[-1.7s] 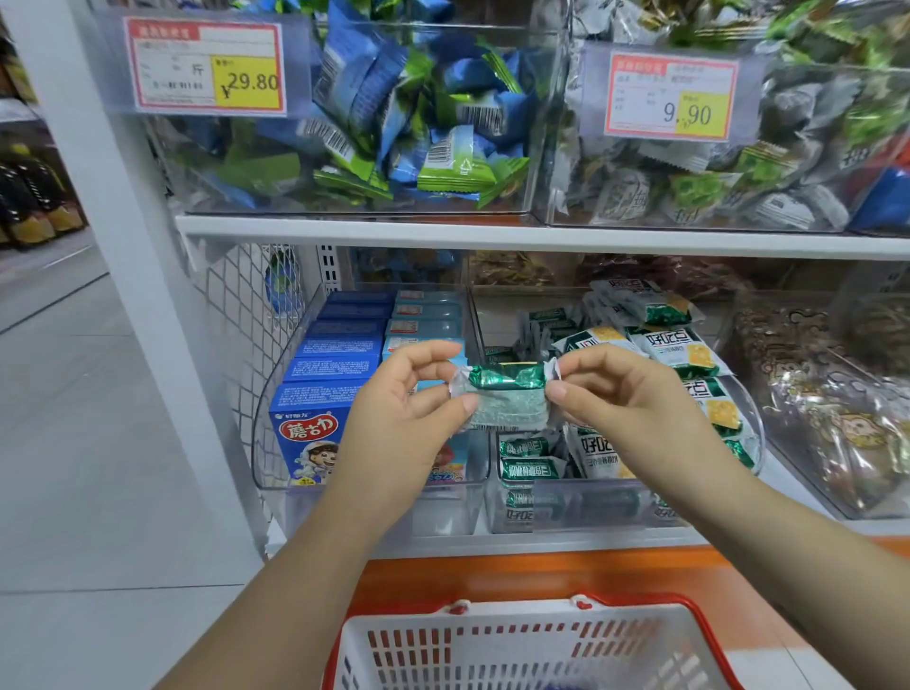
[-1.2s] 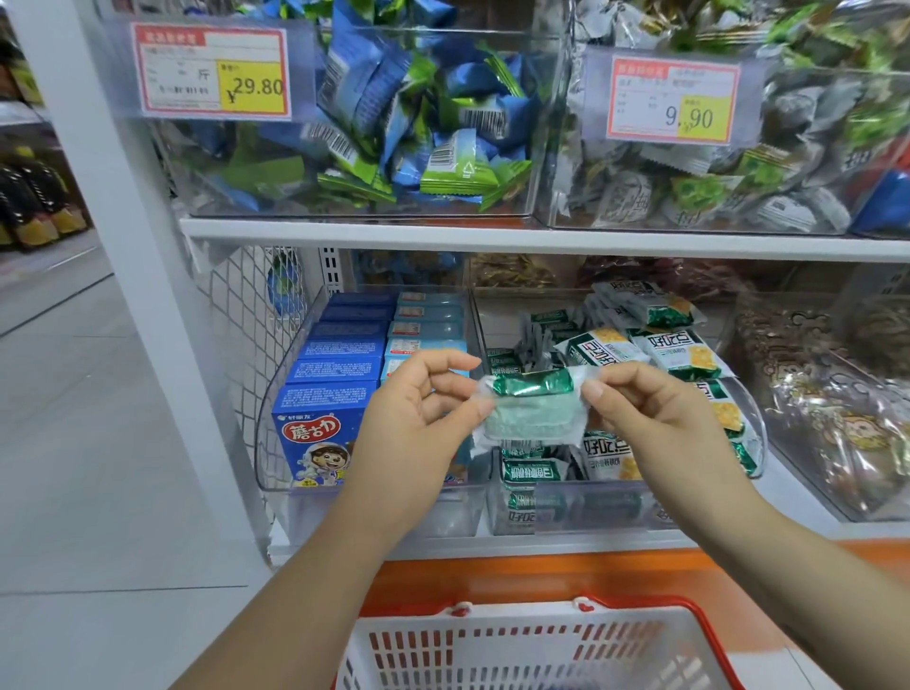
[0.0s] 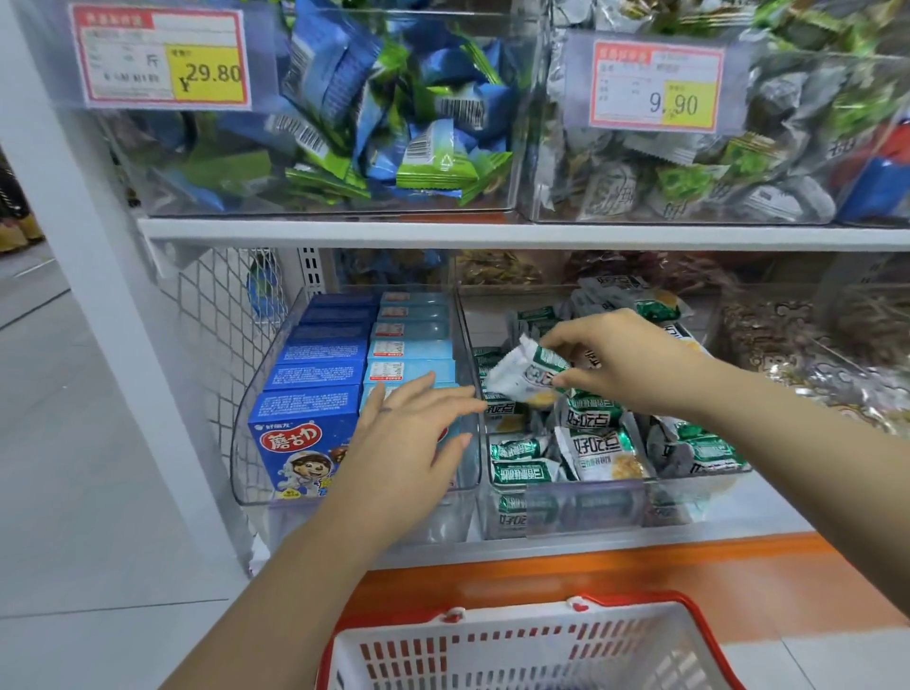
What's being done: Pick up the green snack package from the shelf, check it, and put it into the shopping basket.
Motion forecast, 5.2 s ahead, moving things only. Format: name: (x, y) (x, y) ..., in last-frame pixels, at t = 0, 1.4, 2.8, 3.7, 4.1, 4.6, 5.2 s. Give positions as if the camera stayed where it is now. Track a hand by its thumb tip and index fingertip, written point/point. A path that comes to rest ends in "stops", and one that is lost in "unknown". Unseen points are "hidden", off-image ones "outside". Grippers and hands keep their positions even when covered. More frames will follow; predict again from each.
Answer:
green and white cracker packet: (526, 373) (501, 380) hidden hidden hidden hidden hidden
green and white cracker packet: hidden hidden hidden (530, 413) (523, 391) (515, 397) (529, 411)
left hand: (470, 418)/(493, 381) (469, 423)/(495, 394) (465, 423)/(491, 392) (492, 415)/(510, 406) (451, 383)/(478, 383) (456, 381)/(469, 388) (480, 421)/(486, 432)
right hand: (544, 375)/(529, 342) (493, 375)/(483, 356) (505, 380)/(490, 380) (515, 436)/(516, 407) (539, 418)/(534, 371) (570, 358)/(576, 374) (547, 385)/(560, 396)

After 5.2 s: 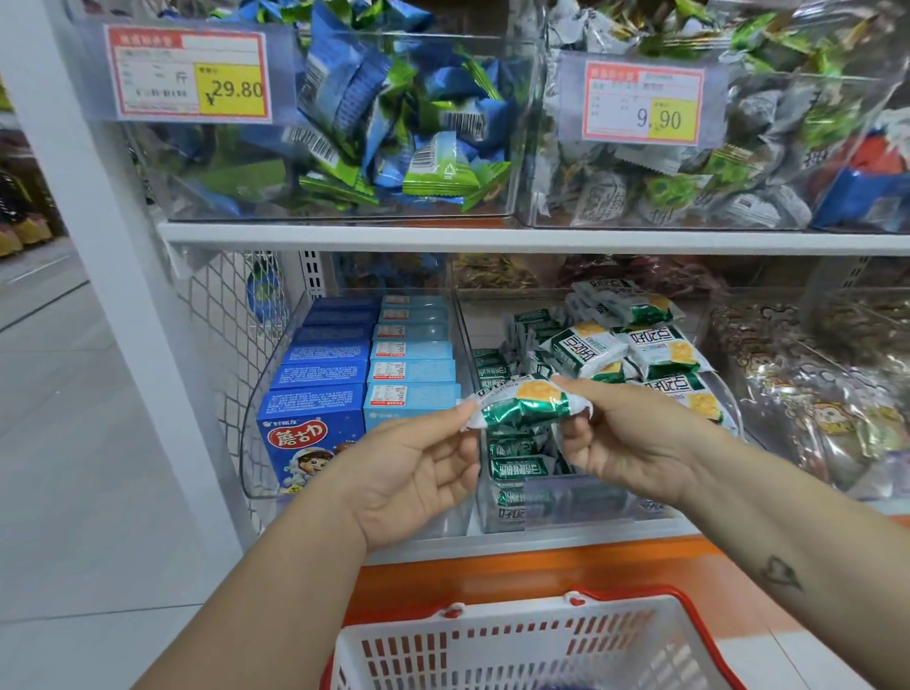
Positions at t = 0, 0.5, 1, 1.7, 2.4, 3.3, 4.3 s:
green and white cracker packet: (528, 405) (514, 393) (514, 392) (535, 404) (530, 348) (522, 372) hidden
left hand: (482, 415)/(488, 424) (468, 388)/(468, 375) (490, 402)/(480, 342) (490, 396)/(494, 385) (448, 366)/(449, 331) (458, 406)/(489, 385) (454, 411)/(491, 403)
right hand: (544, 381)/(557, 392) (570, 345)/(574, 364) (544, 402)/(560, 355) (579, 364)/(567, 378) (539, 359)/(534, 319) (533, 366)/(513, 346) (483, 385)/(474, 366)

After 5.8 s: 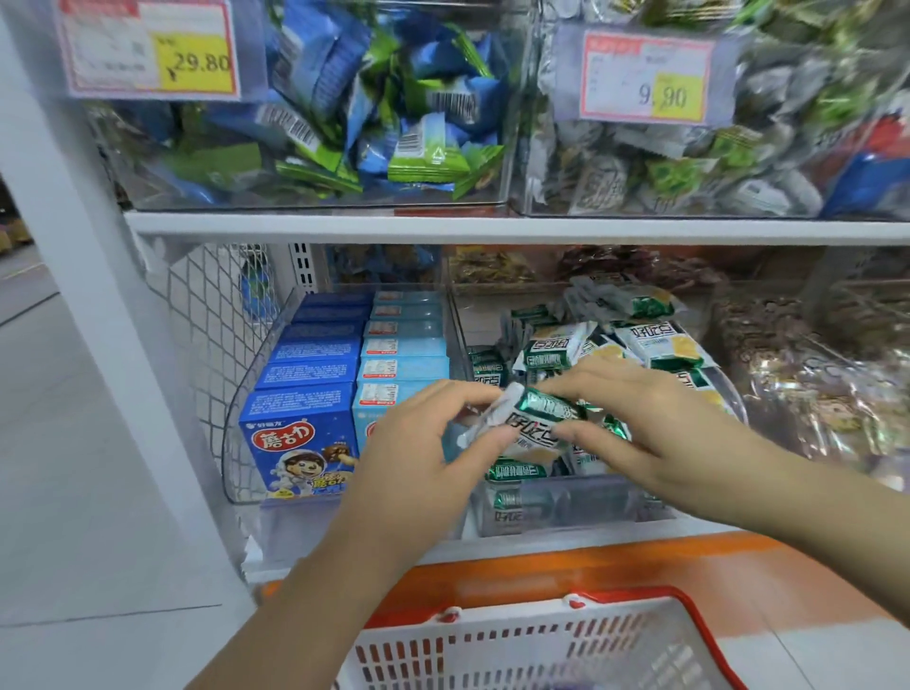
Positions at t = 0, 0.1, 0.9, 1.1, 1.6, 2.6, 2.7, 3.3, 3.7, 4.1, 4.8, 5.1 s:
green and white cracker packet: (555, 347) (555, 347) (555, 347) (555, 347) (555, 347) (555, 347) (555, 347) (555, 347) (555, 347) (555, 347) (514, 337) (465, 377)
green and white cracker packet: (523, 421) (527, 426) (518, 406) (535, 395) (527, 406) (538, 390) (541, 392) (514, 406) (533, 429) (525, 461) stops
left hand: (520, 418)/(524, 409) (506, 419)/(514, 412) (460, 382)/(478, 386) (494, 407)/(506, 399) (474, 404)/(489, 403) (480, 406)/(475, 406) (481, 411)/(476, 409) (490, 420)/(495, 384) (438, 398)/(450, 380) (436, 393)/(453, 381) (465, 383)/(478, 378) (479, 386)/(482, 379)
right hand: (538, 430)/(517, 391) (545, 453)/(519, 390) (555, 386)/(576, 396) (567, 349)/(583, 378) (556, 377)/(583, 394) (569, 404)/(592, 381) (574, 406)/(593, 388) (533, 475)/(519, 401) (545, 427)/(537, 396) (525, 462)/(509, 425) (522, 337)/(532, 308) (484, 402)/(479, 357)

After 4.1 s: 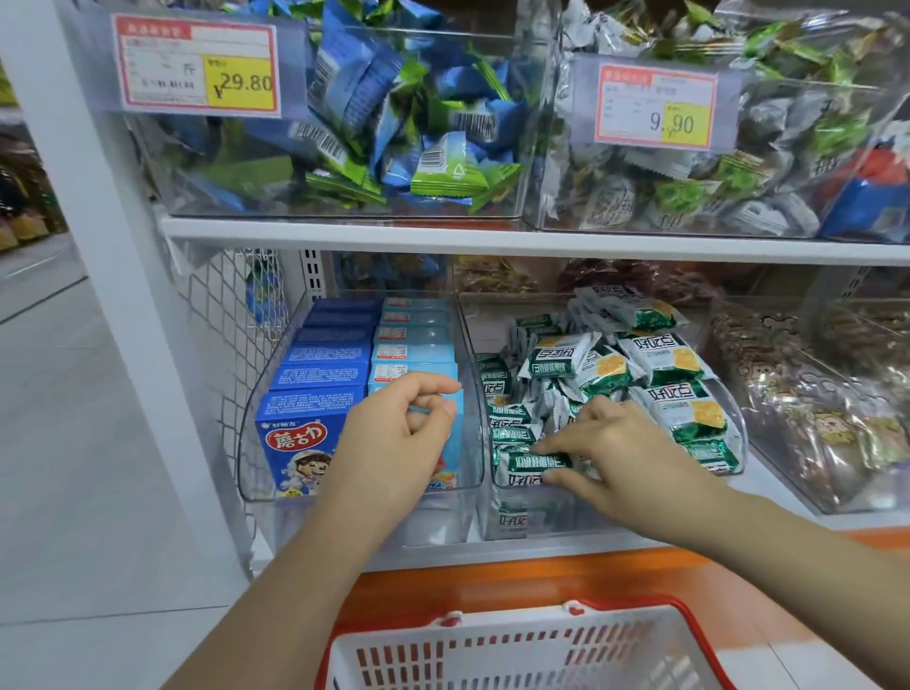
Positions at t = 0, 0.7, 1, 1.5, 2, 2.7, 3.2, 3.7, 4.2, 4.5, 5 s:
green and white cracker packet: (557, 356) (524, 345) (479, 382) (526, 404) (533, 459) (532, 442) stops
green and white cracker packet: hidden hidden hidden hidden hidden hidden hidden (555, 383) (606, 480) (620, 483) (639, 529)
left hand: (448, 398)/(465, 386) (477, 388)/(490, 383) (491, 392)/(494, 384) (471, 407)/(491, 373) (454, 412)/(467, 380) (455, 413)/(490, 379) (453, 420)/(483, 400) (517, 414)/(514, 363) (538, 460)/(552, 466) (548, 472)/(561, 481) (619, 548)/(603, 521)
right hand: (532, 467)/(516, 431) (531, 345)/(541, 317) (496, 406)/(492, 363) (529, 395)/(522, 376) (540, 445)/(526, 451) (493, 379)/(481, 354) (487, 390)/(488, 371) (556, 396)/(540, 363) (657, 505)/(643, 463) (689, 498)/(691, 499) (667, 476)/(668, 494)

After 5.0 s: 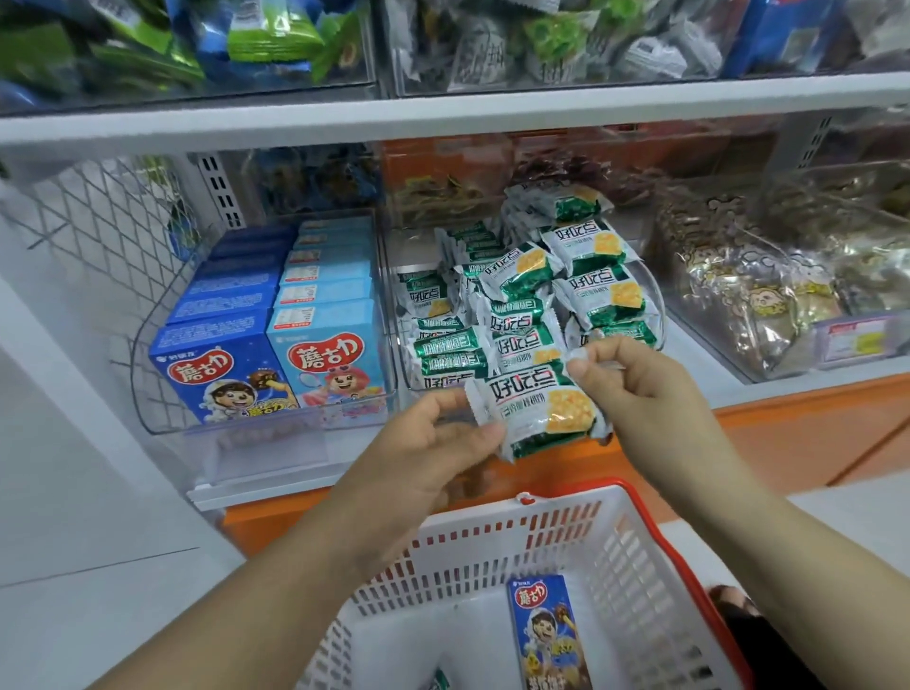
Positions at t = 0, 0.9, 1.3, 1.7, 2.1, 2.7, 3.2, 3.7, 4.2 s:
green and white cracker packet: (537, 408) (518, 395) (503, 409) (510, 395) (524, 390) (513, 389) (468, 374) (432, 223) hidden
left hand: (506, 425)/(504, 406) (453, 393)/(478, 399) (463, 412)/(448, 356) (466, 422)/(473, 392) (486, 416)/(487, 394) (477, 422)/(493, 402) (467, 384)/(457, 341) (372, 273)/(383, 253) (380, 265)/(411, 265)
right hand: (568, 356)/(569, 373) (573, 353)/(569, 380) (552, 401)/(537, 371) (562, 387)/(559, 386) (564, 384)/(563, 377) (549, 410)/(554, 342) (458, 399)/(429, 325) (440, 225)/(454, 212) (422, 281)/(413, 265)

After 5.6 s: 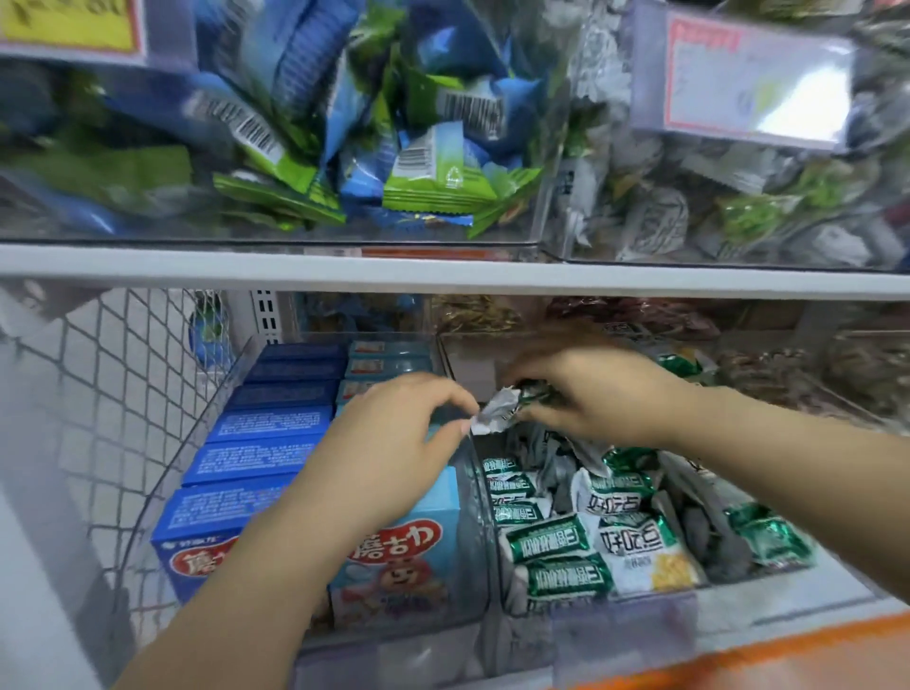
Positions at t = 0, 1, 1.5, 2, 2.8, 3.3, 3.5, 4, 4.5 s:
green and white cracker packet: (512, 407) (578, 406) (594, 412) (588, 429) (577, 433) (605, 417) (607, 438) (620, 421) (567, 421)
left hand: (476, 415)/(491, 403) (520, 414)/(516, 408) (566, 427)/(559, 396) (539, 432)/(535, 402) (528, 399)/(530, 347) (539, 418)/(534, 396) (544, 403)/(552, 370) (575, 425)/(593, 419) (538, 398)/(556, 402)
right hand: (507, 405)/(485, 371) (653, 406)/(655, 417) (645, 378)/(644, 410) (626, 410)/(616, 419) (641, 444)/(637, 422) (672, 425)/(682, 434) (671, 409)/(675, 411) (652, 433)/(677, 447) (560, 431)/(544, 396)

